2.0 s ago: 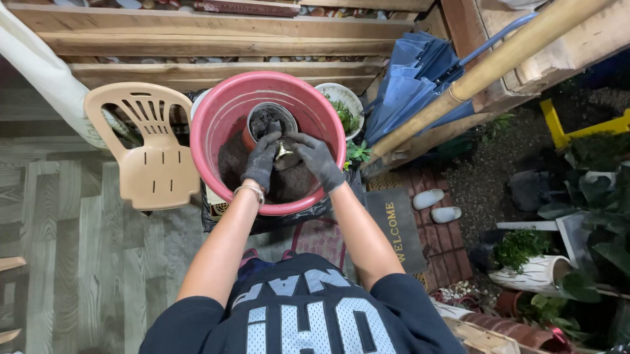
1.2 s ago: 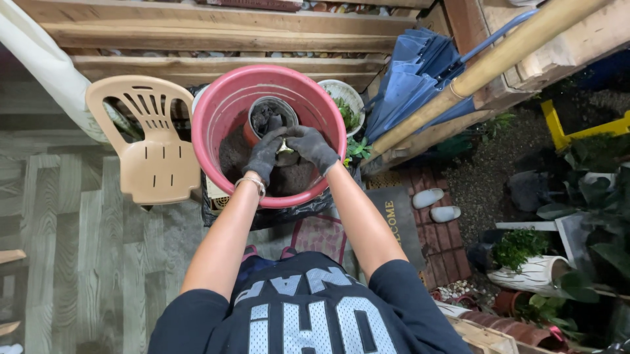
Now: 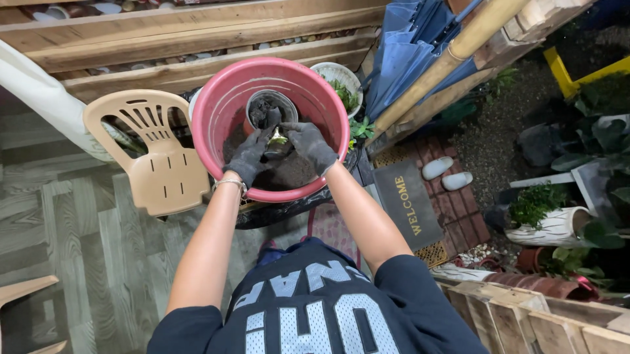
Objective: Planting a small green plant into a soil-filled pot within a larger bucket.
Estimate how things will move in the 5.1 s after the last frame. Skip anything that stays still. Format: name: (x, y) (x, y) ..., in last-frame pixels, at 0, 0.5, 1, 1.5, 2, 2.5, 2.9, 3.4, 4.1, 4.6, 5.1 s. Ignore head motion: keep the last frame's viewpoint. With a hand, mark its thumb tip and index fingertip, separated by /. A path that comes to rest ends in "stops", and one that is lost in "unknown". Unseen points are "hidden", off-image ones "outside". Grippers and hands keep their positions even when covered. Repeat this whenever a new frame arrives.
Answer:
black nursery bag with seedling: (278, 144) (282, 143) (331, 124) (351, 177) hidden hidden hidden hidden hidden hidden hidden
black plastic nursery bag: hidden hidden hidden (259, 127) (259, 127) (232, 144) (236, 142) (248, 146) (262, 155) (264, 152) (240, 151)
left hand: (272, 167)/(272, 129) (280, 145)/(267, 128) (273, 146)/(258, 130) (247, 175)/(242, 165) (242, 190)/(237, 178) (221, 151)/(220, 137) (224, 137)/(225, 136) (235, 150)/(236, 145) (252, 148)/(246, 148) (249, 150)/(252, 139) (219, 152)/(219, 136)
right hand: (291, 135)/(282, 127) (293, 136)/(287, 126) (342, 121)/(335, 115) (363, 174)/(359, 169) (344, 168)/(351, 158) (343, 124)/(336, 120) (245, 140)/(233, 117) (255, 138)/(244, 129) (275, 145)/(268, 136) (282, 142)/(276, 138) (281, 146)/(274, 140)

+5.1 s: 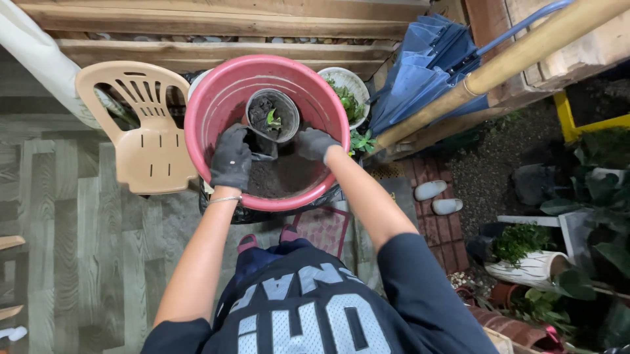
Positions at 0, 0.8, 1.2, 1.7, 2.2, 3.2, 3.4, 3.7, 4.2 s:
black plastic nursery bag: (261, 146) (250, 141) (259, 147) (276, 138) (271, 133) (277, 131) (274, 131) (283, 134) (284, 142)
left hand: (242, 145)/(245, 129) (231, 142)/(231, 124) (245, 149)/(249, 131) (275, 144)/(278, 127) (268, 139)/(267, 119) (267, 133)/(267, 115) (266, 132)/(266, 114) (278, 145)/(281, 125) (279, 145)/(283, 127)
right hand: (300, 147)/(293, 139) (251, 187)/(237, 181) (287, 179)/(280, 175) (282, 140)/(277, 130) (278, 137)/(270, 127) (292, 168)/(286, 164) (308, 155)/(294, 146) (292, 135)/(285, 127) (284, 139)/(284, 133)

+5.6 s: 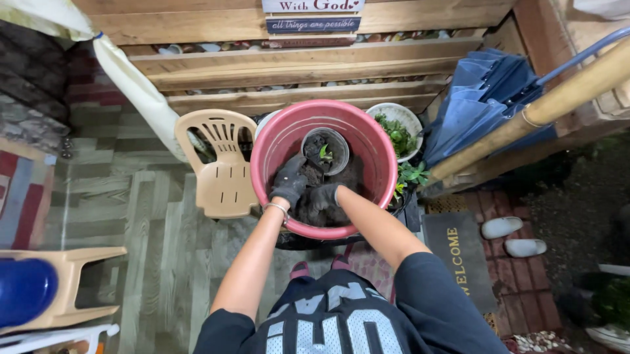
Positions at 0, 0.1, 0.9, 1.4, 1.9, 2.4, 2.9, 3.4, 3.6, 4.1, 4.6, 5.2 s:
black plastic nursery bag: (312, 175) (307, 175) (304, 175) (309, 174) (309, 177) (305, 175) (297, 174) (303, 171) (305, 171) (311, 176) (318, 171) (302, 175)
left hand: (301, 175)/(303, 156) (300, 175)/(302, 155) (298, 178)/(296, 157) (308, 183)/(308, 168) (301, 176)/(301, 173) (289, 173)/(296, 161) (285, 173)/(288, 160) (297, 176)/(298, 159) (303, 182)/(308, 166) (302, 182)/(307, 164) (295, 165)/(299, 159) (278, 159)/(302, 160)
right hand: (309, 203)/(303, 199) (313, 206)/(308, 205) (309, 175)/(311, 170) (310, 174)/(313, 170) (316, 169)/(317, 164) (318, 166)/(314, 165) (307, 212)/(291, 204) (320, 182)/(311, 179) (308, 172)/(303, 162) (314, 176)/(313, 173) (334, 167)/(332, 160) (316, 165)/(312, 159)

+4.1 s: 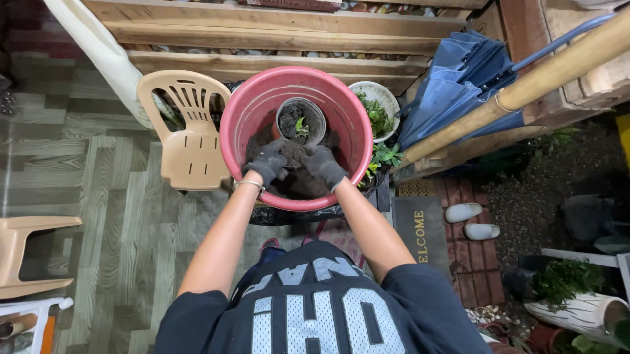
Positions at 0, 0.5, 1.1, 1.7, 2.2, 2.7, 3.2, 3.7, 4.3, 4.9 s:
black plastic nursery bag: (294, 154) (302, 150) (285, 153) (287, 152) (273, 136) (276, 140) (286, 141) (287, 143) (285, 146) (275, 147)
left hand: (285, 161)/(291, 142) (278, 143)/(283, 137) (261, 135)/(286, 138) (267, 133)/(289, 137) (251, 134)/(270, 127) (258, 136)/(275, 132) (265, 129)/(283, 132) (269, 129)/(290, 128) (267, 130)/(288, 130) (253, 138)/(269, 135)
right hand: (298, 156)/(297, 152) (318, 146)/(316, 140) (301, 143)/(297, 137) (298, 134)/(297, 128) (287, 183)/(274, 172) (269, 184)/(256, 181) (320, 171)/(311, 167) (294, 137)/(273, 128) (296, 138)/(281, 134) (277, 189)/(266, 177)

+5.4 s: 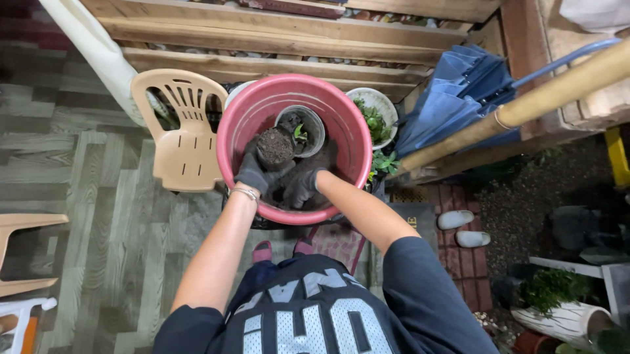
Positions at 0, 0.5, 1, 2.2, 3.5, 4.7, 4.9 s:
black plastic nursery bag: (275, 149) (286, 151) (287, 152) (294, 160) (294, 162) (266, 149) (271, 150)
left hand: (253, 137)/(272, 134) (270, 134)/(285, 134) (269, 135)/(287, 138) (279, 147)/(282, 147) (285, 161)/(285, 148) (252, 141)/(276, 132) (248, 140)/(272, 131)
right hand: (300, 207)/(291, 207) (313, 156)/(301, 149) (309, 145)/(306, 140) (308, 153)/(310, 148) (300, 162)/(296, 146) (313, 131)/(307, 123) (301, 129)/(297, 127)

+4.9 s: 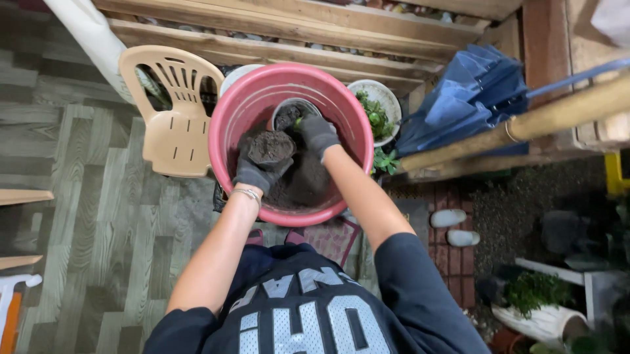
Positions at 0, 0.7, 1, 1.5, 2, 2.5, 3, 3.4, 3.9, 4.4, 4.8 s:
black plastic nursery bag: (271, 150) (269, 148) (273, 150) (275, 146) (282, 147) stops
small pale green plant cutting: hidden hidden hidden (317, 121) (285, 144) (285, 143) (283, 144) (280, 148) (280, 138) stops
left hand: (247, 139)/(273, 130) (243, 138)/(269, 128) (247, 137)/(273, 128) (250, 136)/(273, 128) (262, 133)/(282, 129) (266, 133)/(286, 129) (266, 133)/(286, 132) (265, 133)/(285, 133) (259, 131)/(281, 126) stops
right hand: (302, 129)/(298, 126) (304, 123)/(303, 121) (290, 121)/(290, 116) (327, 113)/(327, 110) (294, 141)/(288, 131) (293, 142)/(285, 136) (294, 145)/(282, 135) (285, 151)/(277, 137) (299, 186)/(297, 178) (305, 200)/(299, 199) (314, 153)/(305, 149)

